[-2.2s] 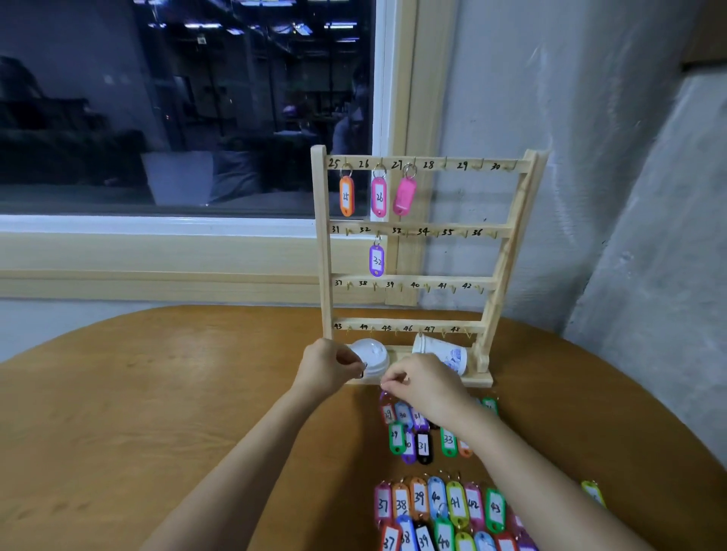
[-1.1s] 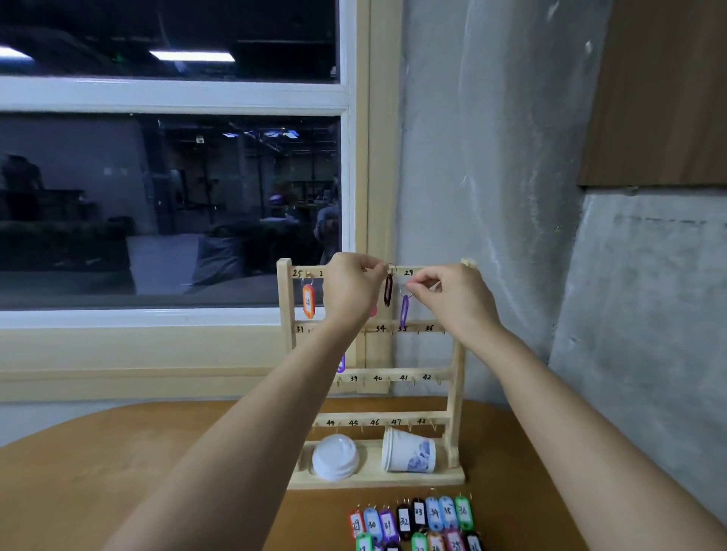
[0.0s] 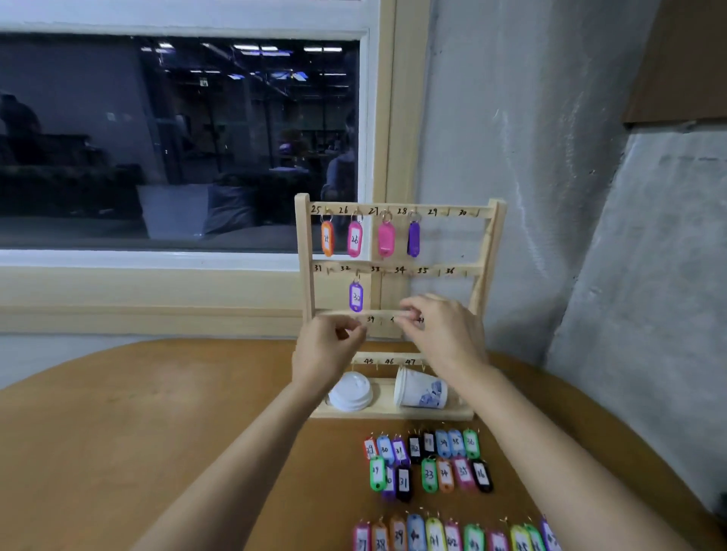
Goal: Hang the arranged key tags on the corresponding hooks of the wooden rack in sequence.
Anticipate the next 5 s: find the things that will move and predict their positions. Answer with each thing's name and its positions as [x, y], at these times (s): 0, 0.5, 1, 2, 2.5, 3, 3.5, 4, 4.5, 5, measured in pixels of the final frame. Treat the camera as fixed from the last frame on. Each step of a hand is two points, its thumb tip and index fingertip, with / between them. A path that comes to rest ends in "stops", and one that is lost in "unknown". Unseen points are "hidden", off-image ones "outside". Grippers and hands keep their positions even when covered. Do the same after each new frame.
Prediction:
red key tag 29: [370, 449] [370, 449] [368, 448] [405, 344] [428, 279] [447, 233] [439, 235] stops
green key tag 29: [377, 474] [377, 474] [377, 474] [376, 411] [447, 293] [465, 251] [447, 233] [443, 240] stops
left hand: [365, 325]/[367, 335] [362, 438]/[363, 428] [367, 431]/[369, 429] [356, 396]/[356, 401] [426, 249]/[425, 262] [443, 199]/[441, 210] [436, 215]/[440, 221] [412, 331]/[409, 333] [368, 439]/[369, 426] [383, 431]/[382, 427]
right hand: [395, 314]/[396, 301] [373, 447]/[374, 436] [369, 452]/[367, 441] [382, 404]/[379, 412] [451, 264]/[450, 268] [467, 216]/[466, 225] [460, 202]/[456, 209] [429, 318]/[429, 307] [399, 451]/[396, 444] [386, 460]/[386, 459]

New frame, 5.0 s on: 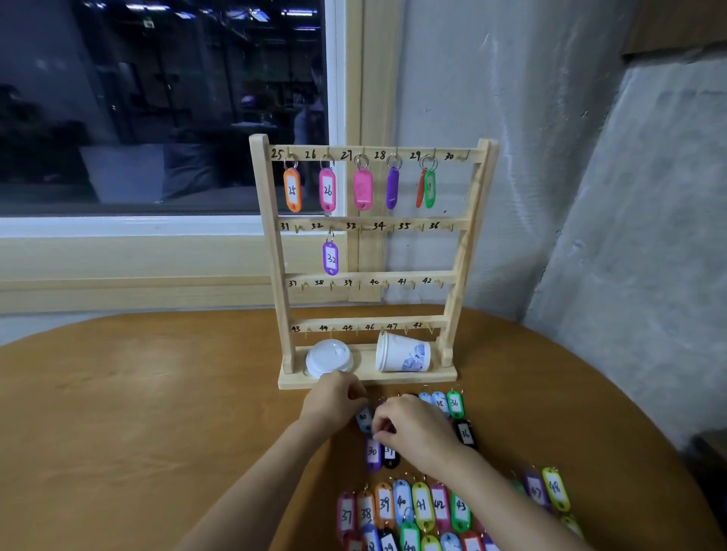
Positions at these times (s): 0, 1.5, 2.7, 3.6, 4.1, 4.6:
light blue key tag 30: [363, 419] [473, 175] hidden hidden hidden hidden
purple key tag 30: [374, 453] [487, 222] [458, 190] stops
purple key tag 31: [384, 418] [384, 418] [384, 418] [384, 418] [376, 418] [342, 348]
black key tag 31: [390, 456] [390, 456] [390, 456] [390, 456] [397, 440] [361, 363]
left hand: [364, 398]/[363, 394] [461, 142]/[462, 151] [398, 309]/[397, 322] [379, 402]/[381, 397] [371, 396]/[370, 395] [330, 321]/[329, 328]
right hand: [369, 428]/[369, 427] [491, 184]/[487, 188] [432, 295]/[428, 286] [391, 426]/[389, 418] [393, 409]/[394, 410] [365, 338]/[361, 339]

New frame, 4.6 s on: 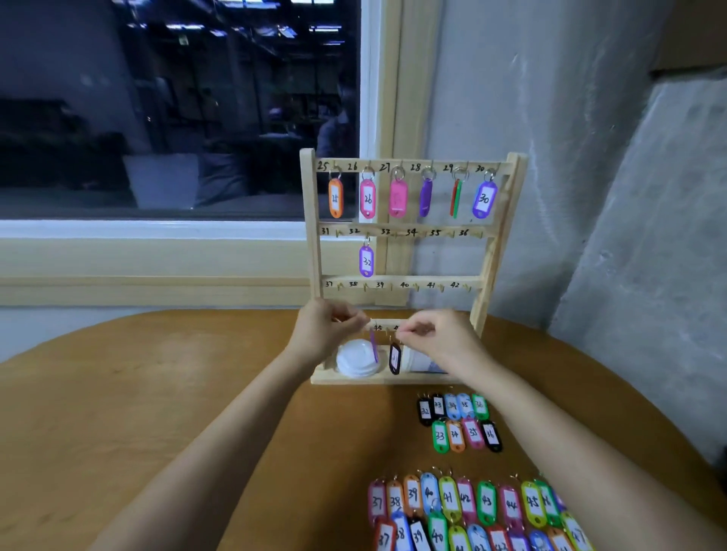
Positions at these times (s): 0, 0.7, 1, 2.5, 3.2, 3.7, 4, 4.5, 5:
purple key tag 31: [374, 345] [334, 257] hidden [329, 257] hidden hidden hidden hidden hidden
black key tag 31: [394, 358] [340, 271] [337, 254] stops
black key tag 32: [425, 410] [425, 410] [425, 410] [425, 410] [401, 368] [368, 285] [366, 257] stops
left hand: [365, 319]/[363, 325] [327, 229]/[331, 235] [330, 236]/[333, 240] [420, 386]/[414, 391] [395, 344]/[399, 350] [364, 267]/[366, 275] [357, 227]/[360, 238] [357, 259]/[354, 255] [399, 381]/[398, 379]
right hand: [397, 336]/[394, 336] [344, 240]/[342, 248] [345, 222]/[343, 229] [446, 384]/[442, 380] [405, 346]/[402, 343] [377, 267]/[375, 272] [381, 229]/[375, 232] [382, 275]/[380, 263] [447, 389]/[446, 385]

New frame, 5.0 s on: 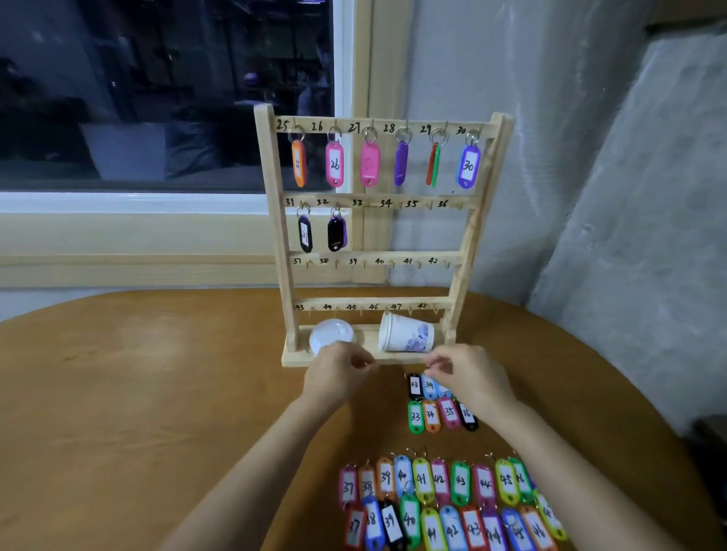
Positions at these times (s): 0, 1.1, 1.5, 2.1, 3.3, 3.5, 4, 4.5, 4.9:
black key tag 33: [415, 386] [388, 320] [376, 287] [367, 227] hidden hidden hidden hidden hidden
green key tag 33: [416, 417] [414, 380] [399, 306] [373, 249] [363, 235] stops
light blue key tag 34: [429, 386] [429, 386] [429, 386] [429, 386] [429, 386] [429, 386] [429, 386] [427, 383] [398, 336]
orange key tag 34: [432, 416] [432, 416] [432, 416] [432, 416] [432, 416] [432, 416] [432, 416] [433, 411] [420, 368]
left hand: [374, 363]/[373, 361] [395, 350]/[391, 354] [374, 260]/[373, 269] [358, 193]/[359, 197] [397, 357]/[399, 351] [412, 380]/[420, 365] [421, 371]/[425, 367] [421, 369]/[422, 369] [397, 318]/[397, 320]
right hand: [424, 370]/[423, 365] [415, 371]/[415, 373] [398, 289]/[396, 290] [376, 215]/[374, 220] [429, 354]/[427, 345] [435, 375]/[433, 367] [425, 400]/[428, 387] [436, 384]/[436, 385] [421, 345]/[423, 344]

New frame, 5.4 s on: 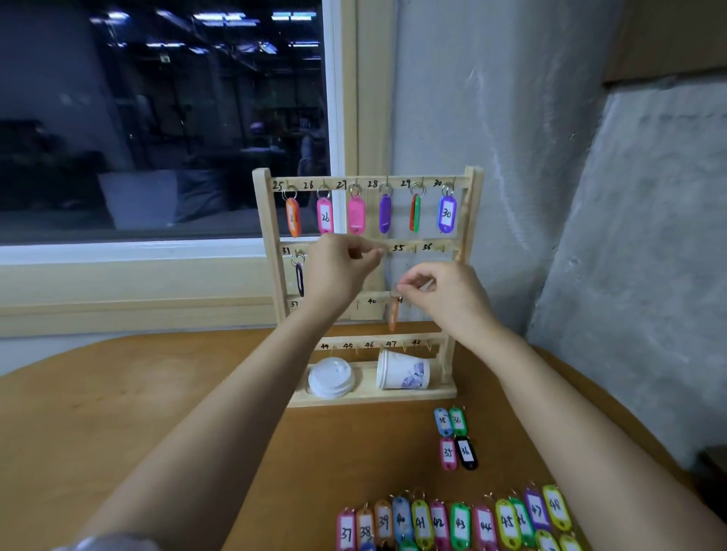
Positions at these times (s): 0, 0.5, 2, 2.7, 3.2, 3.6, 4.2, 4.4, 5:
orange key tag 34: [393, 314] [393, 279] [382, 276] stops
light blue key tag 35: [443, 421] [443, 421] [443, 421] [438, 422] [419, 362] [417, 280] [410, 271] stops
pink key tag 35: [448, 453] [448, 453] [448, 453] [449, 450] [428, 383] [427, 318] [416, 276] stops
left hand: [380, 248]/[383, 251] [381, 244]/[381, 245] [438, 416]/[446, 408] [428, 408]/[431, 410] [406, 339]/[411, 343] [411, 248]/[410, 254] [405, 242]/[407, 247] [399, 255]/[404, 260] [418, 357]/[423, 358]
right hand: [397, 286]/[399, 290] [393, 251]/[391, 257] [459, 424]/[456, 418] [446, 426]/[445, 423] [430, 359]/[428, 360] [428, 287]/[425, 289] [426, 251]/[422, 255] [419, 239]/[414, 243] [436, 339]/[430, 330]

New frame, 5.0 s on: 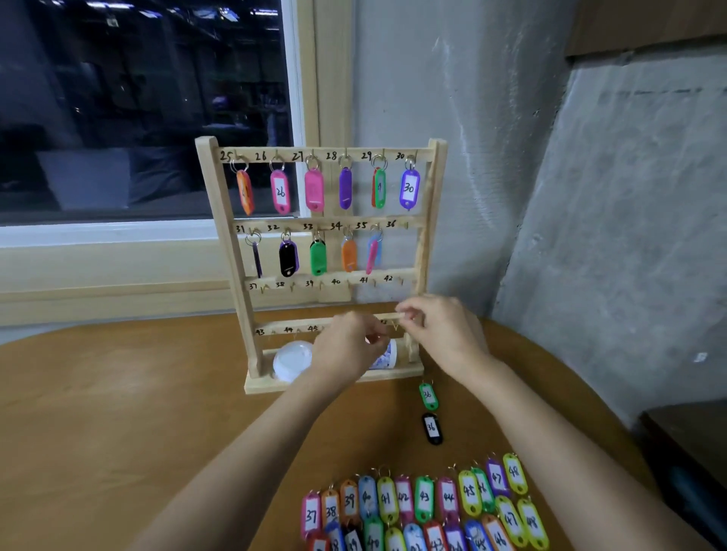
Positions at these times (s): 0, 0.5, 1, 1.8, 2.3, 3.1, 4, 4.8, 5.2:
green key tag 36: [428, 395] [428, 395] [430, 394] [422, 304] [409, 237] hidden [406, 255] stops
black key tag 36: [432, 428] [432, 428] [427, 431] [405, 347] [402, 269] [404, 251] [398, 255] stops
pink key tag 37: [311, 515] [311, 515] [311, 515] [311, 515] [311, 515] [311, 515] [311, 515] [300, 510] [267, 455]
red key tag 37: [318, 543] [318, 543] [318, 543] [318, 543] [318, 543] [318, 543] [318, 543] outside [298, 464]
left hand: [383, 337]/[388, 338] [434, 419]/[428, 399] [423, 409]/[425, 404] [396, 325]/[398, 329] [400, 240]/[400, 245] [397, 219]/[398, 225] [305, 496]/[302, 480] [296, 484]/[296, 490] [270, 435]/[271, 446]
right hand: [400, 318]/[395, 310] [435, 381]/[433, 373] [429, 378]/[427, 379] [417, 284]/[415, 286] [408, 216]/[407, 214] [423, 275]/[419, 261] [342, 485]/[335, 475] [300, 528]/[305, 528] [298, 453]/[295, 457]

